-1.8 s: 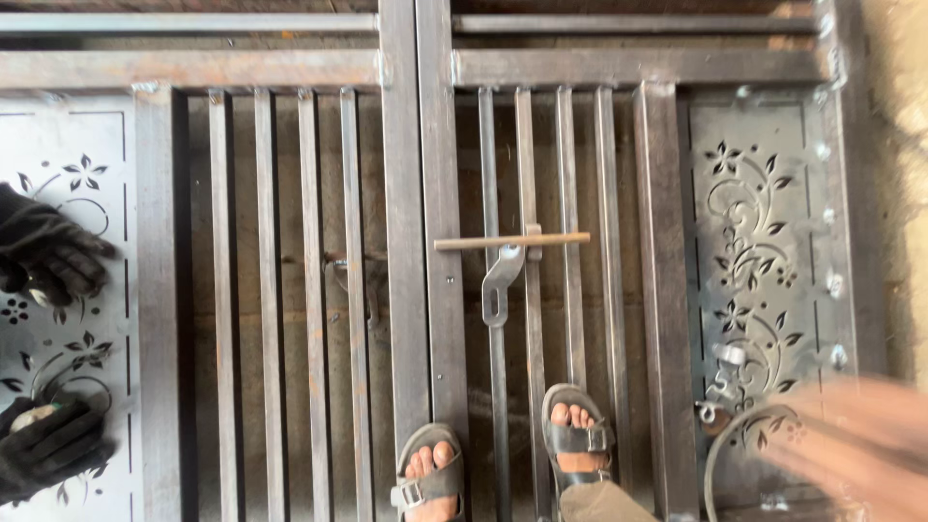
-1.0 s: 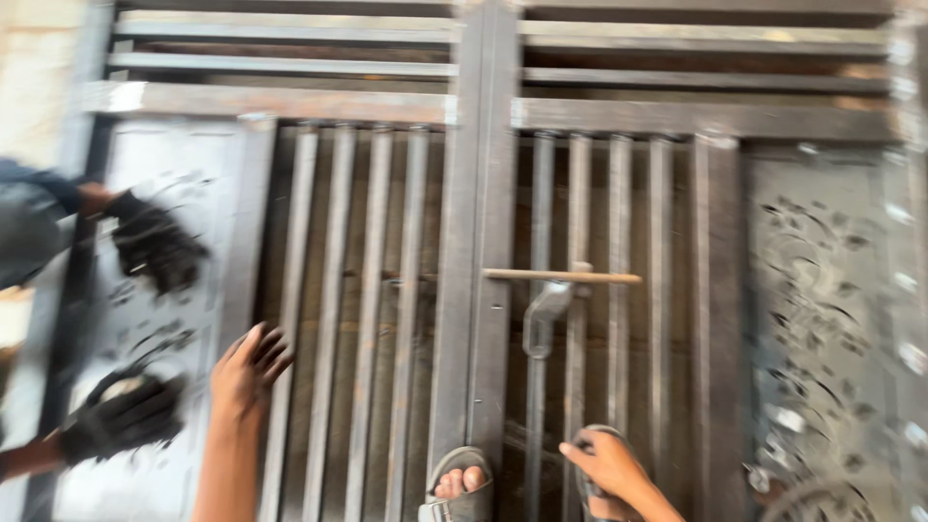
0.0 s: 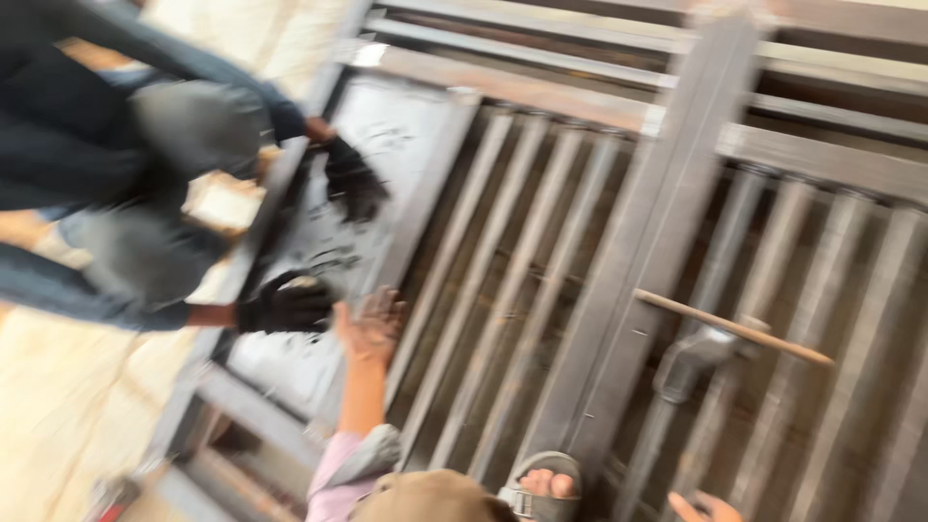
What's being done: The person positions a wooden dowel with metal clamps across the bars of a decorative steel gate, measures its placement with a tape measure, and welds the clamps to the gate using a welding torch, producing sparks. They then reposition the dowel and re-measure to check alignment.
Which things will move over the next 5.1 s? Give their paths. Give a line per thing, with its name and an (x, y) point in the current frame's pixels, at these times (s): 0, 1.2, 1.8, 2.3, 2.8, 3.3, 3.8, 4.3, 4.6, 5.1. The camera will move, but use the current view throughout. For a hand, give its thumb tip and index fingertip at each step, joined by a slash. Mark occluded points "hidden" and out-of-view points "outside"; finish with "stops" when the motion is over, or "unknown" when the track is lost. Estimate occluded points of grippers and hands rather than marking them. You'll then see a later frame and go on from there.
white and green tape measure: (300, 286) (363, 317) (597, 434) (604, 429) (562, 399) (527, 373) (577, 428) (565, 386) (558, 361) (564, 370)
small metal saddle clamp: outside outside outside outside outside outside outside (876, 428) (844, 382) (835, 360)
left hand: (334, 292)/(373, 281) (374, 311)/(381, 293) (610, 421)/(597, 404) (631, 423)/(621, 381) (596, 418)/(589, 429) (588, 340)/(584, 336) (651, 413)/(640, 398) (615, 380)/(606, 369) (648, 378)/(644, 361) (685, 376)/(670, 348)
right hand: (650, 476)/(680, 475) (676, 498)/(680, 514) (642, 428)/(620, 431) (640, 421)/(636, 411) (844, 347)/(850, 337) outside outside (875, 430)/(898, 410) (844, 386)/(861, 364) (834, 365)/(843, 341)

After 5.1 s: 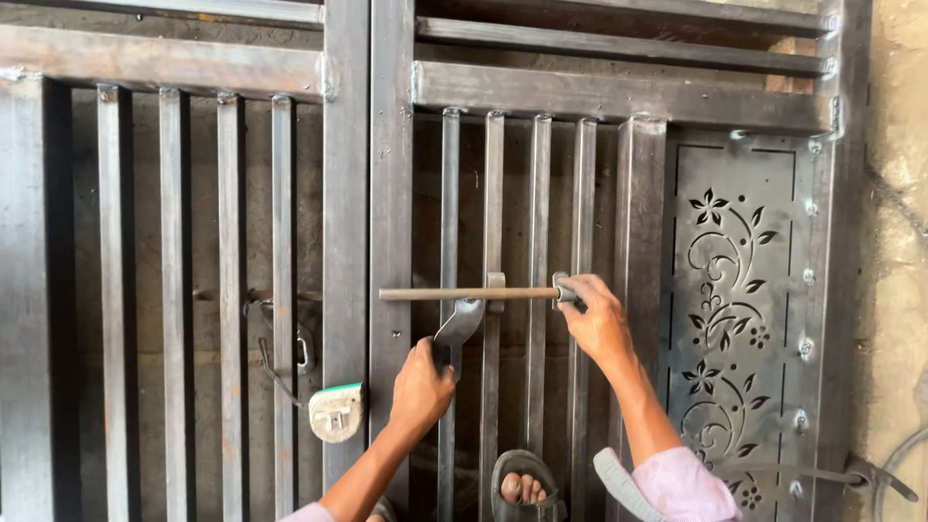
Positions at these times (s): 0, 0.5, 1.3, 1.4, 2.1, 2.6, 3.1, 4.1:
brown rod with slotted metal latch handle: (468, 294) (468, 293) (443, 296) stops
small metal saddle clamp: (563, 291) (548, 291) (499, 294) stops
left hand: (449, 366)/(429, 339) (447, 376)/(447, 357) (421, 383)/(422, 362) (420, 382)/(421, 361) (417, 380)/(418, 358) stops
right hand: (560, 302)/(562, 278) (545, 305)/(545, 281) (498, 308)/(497, 284) (497, 309)/(498, 283) (493, 320)/(497, 269) (493, 320)/(499, 270) (496, 326)/(537, 289) (482, 313)/(496, 321)

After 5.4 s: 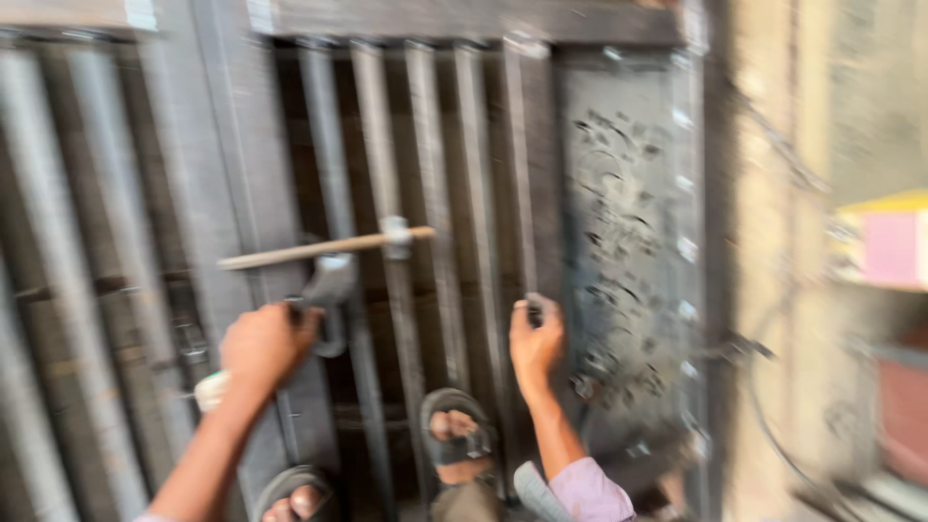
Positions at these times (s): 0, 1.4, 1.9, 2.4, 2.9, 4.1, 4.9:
small metal saddle clamp: (534, 310) (194, 303) (185, 271) (191, 262) (261, 247) (277, 251) (279, 253)
left hand: (317, 313)/(292, 323) (223, 316)/(205, 293) (203, 290)/(192, 267) (208, 278)/(199, 259) (267, 268)/(262, 239) (277, 271)/(266, 220) (278, 272)/(264, 222)
right hand: (524, 302)/(534, 295) (331, 323)/(343, 303) (326, 314)/(328, 312) (329, 317)/(331, 313) (327, 319)/(328, 314) (322, 314)/(328, 318) (321, 314)/(330, 320)

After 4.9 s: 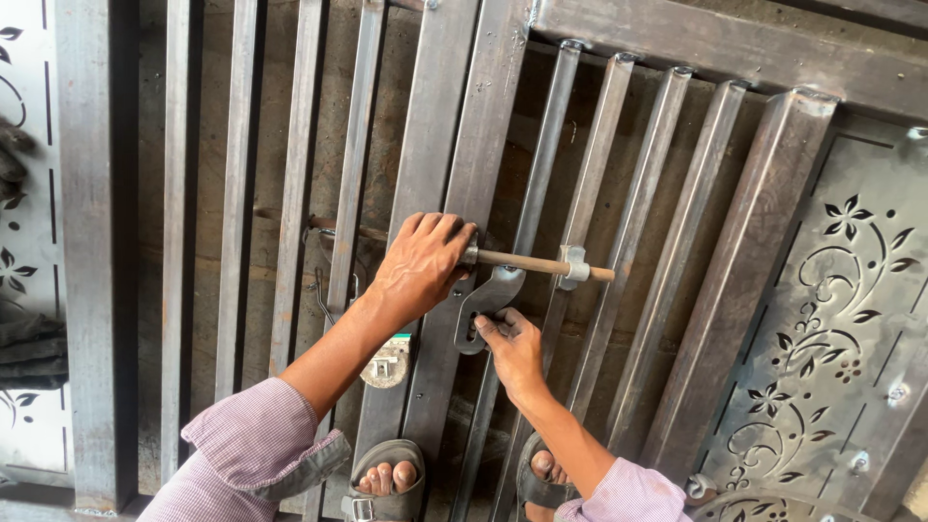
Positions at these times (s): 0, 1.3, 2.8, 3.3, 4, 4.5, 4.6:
white and green tape measure: (386, 361) (386, 361) (625, 495) (637, 312) (560, 412) stops
left hand: (464, 274)/(471, 223) (451, 282)/(443, 214) (414, 194)/(421, 175) (457, 291)/(475, 229) (582, 306)/(597, 230) (579, 298)/(590, 229) (580, 298)/(592, 227)
right hand: (477, 318)/(481, 325) (484, 343)/(503, 320) (604, 472)/(606, 470) (643, 278)/(633, 281) (574, 368)/(566, 374) (578, 370)/(570, 383) (577, 369)/(570, 384)

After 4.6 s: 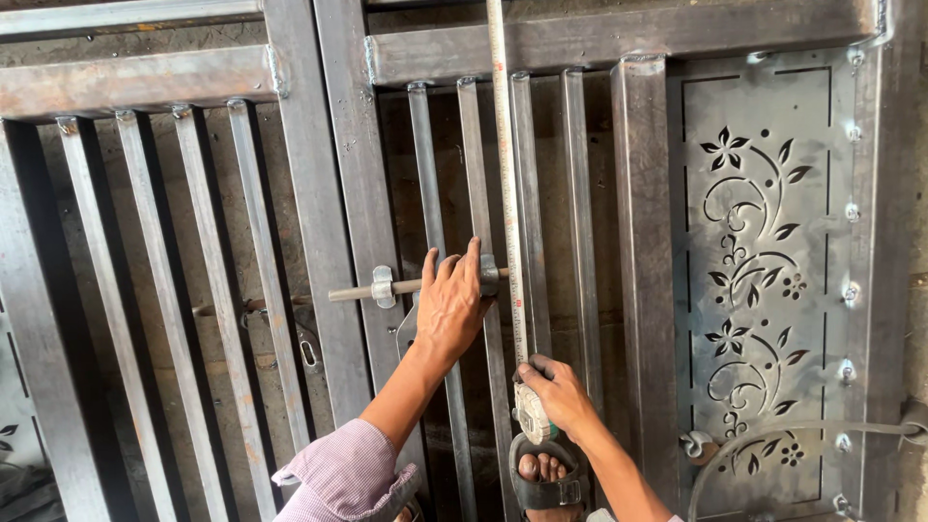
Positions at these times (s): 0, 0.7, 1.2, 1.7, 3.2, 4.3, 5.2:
left hand: (492, 301)/(473, 236) (491, 301)/(477, 231) (487, 299)/(479, 246) (487, 302)/(480, 245) (484, 307)/(483, 253) stops

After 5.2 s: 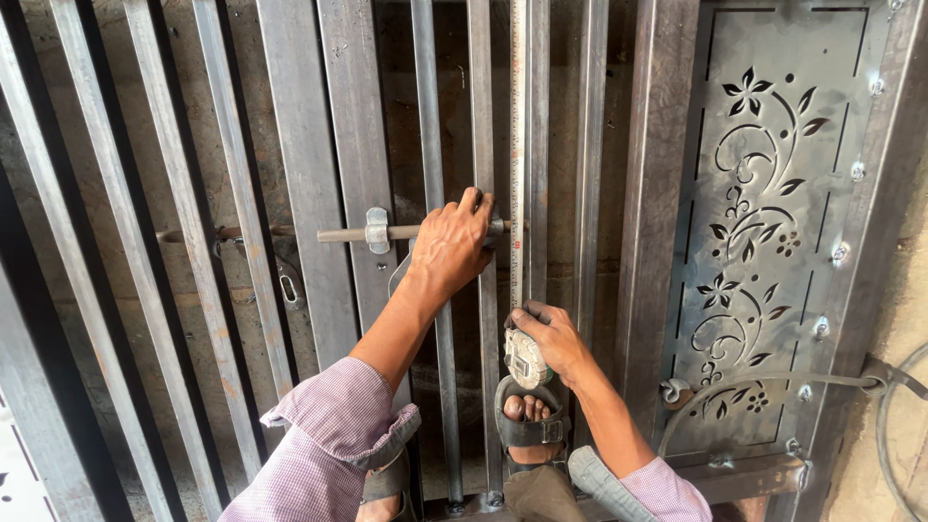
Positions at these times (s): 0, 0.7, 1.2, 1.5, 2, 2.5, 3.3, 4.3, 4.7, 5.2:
white and green tape measure: (525, 358) (527, 357) (527, 357) (529, 357) (529, 356) (529, 356) (530, 358) (513, 358) (415, 381) (396, 361)
left hand: (486, 254)/(486, 194) (485, 255)/(485, 195) (483, 255)/(483, 194) (483, 254)/(483, 195) (482, 253)/(483, 194) (483, 252)/(482, 194) (481, 252)/(482, 196) (421, 248)/(438, 186) (282, 292)/(259, 234) (304, 268)/(284, 224)
right hand: (514, 311)/(509, 326) (515, 311)/(509, 323) (514, 312)/(510, 325) (515, 311)/(510, 326) (515, 311)/(509, 325) (515, 312)/(510, 324) (515, 313)/(511, 324) (500, 313)/(496, 324) (396, 334)/(396, 343) (380, 320)/(382, 334)

